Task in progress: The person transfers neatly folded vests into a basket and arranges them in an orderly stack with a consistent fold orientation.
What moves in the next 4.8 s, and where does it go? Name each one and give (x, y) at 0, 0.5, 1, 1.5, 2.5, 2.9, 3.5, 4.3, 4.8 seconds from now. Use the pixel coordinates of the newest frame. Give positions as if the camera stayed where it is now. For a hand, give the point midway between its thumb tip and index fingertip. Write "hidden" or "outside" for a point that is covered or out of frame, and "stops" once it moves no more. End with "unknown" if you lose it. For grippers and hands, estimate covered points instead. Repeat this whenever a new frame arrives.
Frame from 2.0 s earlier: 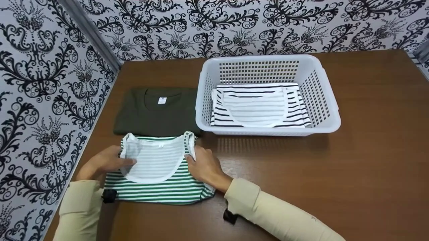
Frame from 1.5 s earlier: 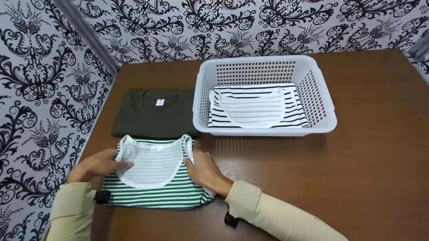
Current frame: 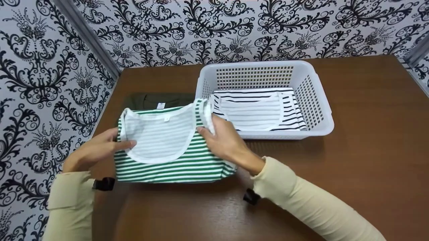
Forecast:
green and white striped vest: (170, 144) (185, 134) (198, 128) (209, 122) (231, 110) (241, 105) (252, 99) (261, 96) (264, 94)
left hand: (135, 138) (151, 126) (162, 120) (170, 120) (190, 106) (201, 99) (210, 94) (217, 90) (222, 88)
right hand: (198, 127) (215, 116) (229, 110) (241, 104) (264, 93) (276, 88) (288, 83) (297, 80) (300, 80)

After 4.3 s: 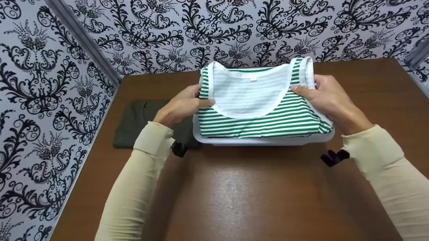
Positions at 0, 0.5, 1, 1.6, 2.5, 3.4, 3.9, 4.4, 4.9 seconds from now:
green and white striped vest: (260, 102) (263, 101) (264, 103) (263, 106) (261, 108) (260, 109) stops
left hand: (216, 97) (221, 95) (222, 96) (224, 101) (223, 103) stops
right hand: (296, 86) (299, 86) (298, 88) (296, 92) (294, 97) (292, 98) (292, 101) stops

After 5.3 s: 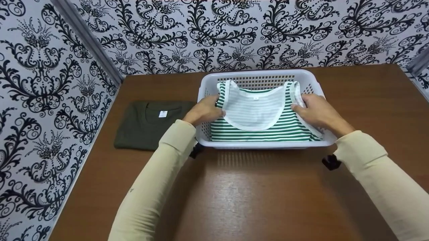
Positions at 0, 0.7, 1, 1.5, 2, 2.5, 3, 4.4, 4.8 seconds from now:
left hand: (226, 106) (225, 113) (225, 113) (224, 113) (220, 111) (223, 110) (214, 105) (156, 125) (150, 127)
right hand: (295, 109) (293, 110) (294, 109) (294, 109) (295, 108) (298, 110) (283, 113) (211, 173) (202, 169)

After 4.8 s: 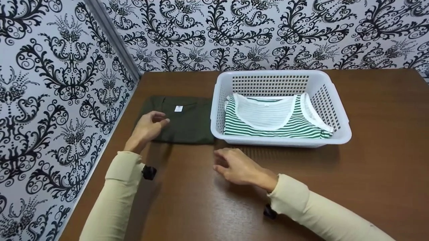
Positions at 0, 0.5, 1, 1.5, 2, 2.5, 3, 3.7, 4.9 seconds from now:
dark olive green vest: (176, 120) (176, 120) (176, 120) (177, 118) (177, 118) (175, 122) (174, 128) (174, 133) (173, 145)
left hand: (167, 119) (164, 120) (156, 118) (149, 116) (149, 118) (146, 122) (142, 127) (141, 131) (147, 140)
right hand: (215, 161) (201, 151) (202, 141) (200, 131) (203, 129) (203, 131) (206, 131) (206, 136) (210, 142)

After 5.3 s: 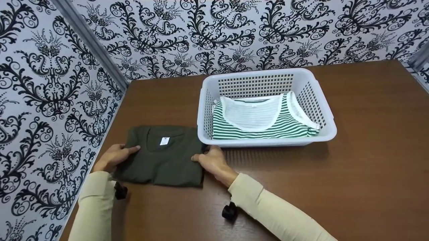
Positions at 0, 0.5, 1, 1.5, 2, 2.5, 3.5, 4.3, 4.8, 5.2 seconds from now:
dark olive green vest: (162, 155) (161, 156) (162, 156) (162, 157) (162, 158) (158, 158) (149, 155) (146, 146) (155, 139) (162, 135)
left hand: (137, 150) (139, 151) (140, 150) (140, 151) (139, 149) (134, 143) (121, 138) (117, 130) (123, 126) (128, 122)
right hand: (201, 152) (198, 155) (195, 155) (200, 154) (200, 151) (192, 153) (177, 151) (175, 140) (186, 132) (195, 129)

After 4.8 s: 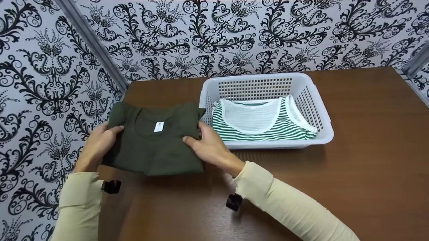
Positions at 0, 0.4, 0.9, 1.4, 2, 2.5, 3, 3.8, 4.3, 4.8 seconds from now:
dark olive green vest: (156, 139) (163, 135) (171, 130) (183, 125) (197, 120) (210, 116) (219, 113) (233, 108) (241, 106) (247, 104)
left hand: (123, 126) (129, 122) (135, 113) (146, 112) (159, 112) (173, 106) (181, 103) (193, 101) (201, 98) (207, 96)
right hand: (186, 133) (196, 130) (206, 125) (219, 120) (235, 112) (248, 108) (257, 104) (270, 97) (278, 96) (284, 95)

